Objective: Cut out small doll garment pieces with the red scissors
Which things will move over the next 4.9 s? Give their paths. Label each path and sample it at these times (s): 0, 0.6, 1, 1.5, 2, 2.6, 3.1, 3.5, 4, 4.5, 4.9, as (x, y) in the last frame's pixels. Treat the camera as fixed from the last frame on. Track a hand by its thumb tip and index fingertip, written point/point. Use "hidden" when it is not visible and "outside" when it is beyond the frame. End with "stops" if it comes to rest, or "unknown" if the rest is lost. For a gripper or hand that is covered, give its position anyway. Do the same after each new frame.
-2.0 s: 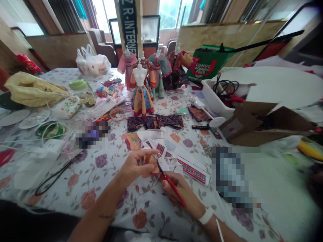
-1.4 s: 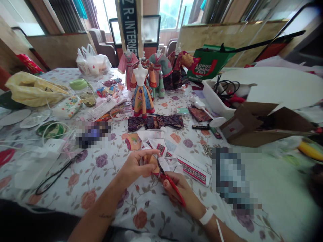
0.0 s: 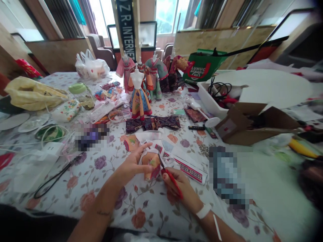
red-handled scissors: (167, 171) (165, 176) (164, 178) (163, 177) stops
orange printed fabric piece with white margin: (151, 163) (149, 156) (148, 162) stops
left hand: (154, 167)/(152, 144) (148, 156)/(147, 152) (150, 158)/(148, 155) (150, 155)/(152, 153) (152, 159)/(154, 152) (150, 162)/(153, 150) (153, 164)/(155, 150) (151, 163)/(156, 149) (152, 163)/(156, 149) (151, 166)/(155, 150) (151, 167)/(156, 150)
right hand: (160, 172)/(167, 183) (156, 177)/(167, 184) (155, 179)/(166, 186) (155, 179)/(166, 186) (158, 178)/(165, 187) (157, 180)/(165, 187) (159, 177)/(165, 186) (158, 177)/(166, 185) (157, 176)/(166, 185) (158, 177)/(166, 185) (156, 179)/(167, 186)

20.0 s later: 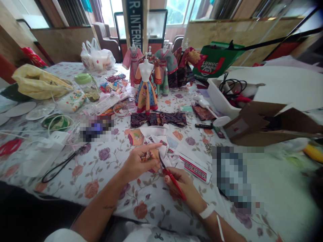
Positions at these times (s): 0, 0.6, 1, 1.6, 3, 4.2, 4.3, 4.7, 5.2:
red-handled scissors: (168, 171) (168, 171) (168, 171) (187, 162) (185, 161) (182, 162) (182, 163) (181, 164) (178, 165)
orange printed fabric piece with white margin: (153, 157) (153, 159) (153, 159) (155, 163) (160, 163) (157, 162) (157, 163) stops
left hand: (158, 161)/(161, 145) (158, 162)/(161, 145) (158, 162)/(161, 145) (160, 165)/(162, 143) (151, 147)/(151, 133) (157, 152)/(153, 149) (159, 154)/(158, 152) (163, 163)/(165, 159) (164, 161)/(164, 160)
right hand: (163, 173)/(171, 183) (163, 173)/(171, 182) (163, 172)/(171, 182) (173, 161)/(177, 166) (171, 163)/(176, 164) (170, 164)/(174, 165) (169, 164)/(174, 166) (168, 165)/(172, 166) (166, 168)/(170, 168)

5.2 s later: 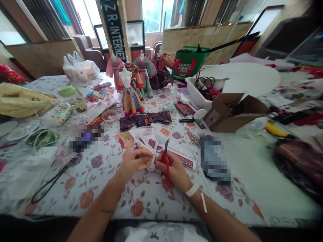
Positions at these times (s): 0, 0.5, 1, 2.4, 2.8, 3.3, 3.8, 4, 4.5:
red-handled scissors: (165, 158) (167, 156) (170, 153) (157, 171) stops
orange printed fabric piece with white margin: (145, 161) (149, 162) (150, 162) (137, 150) stops
left hand: (152, 156)/(153, 156) (155, 160)/(156, 156) (155, 160)/(157, 158) (141, 151)/(142, 143) stops
right hand: (155, 162)/(159, 162) (156, 157)/(163, 158) (160, 153)/(164, 155) (150, 175)/(155, 184) (149, 176)/(156, 183) (149, 173)/(157, 183) (148, 174)/(160, 183) stops

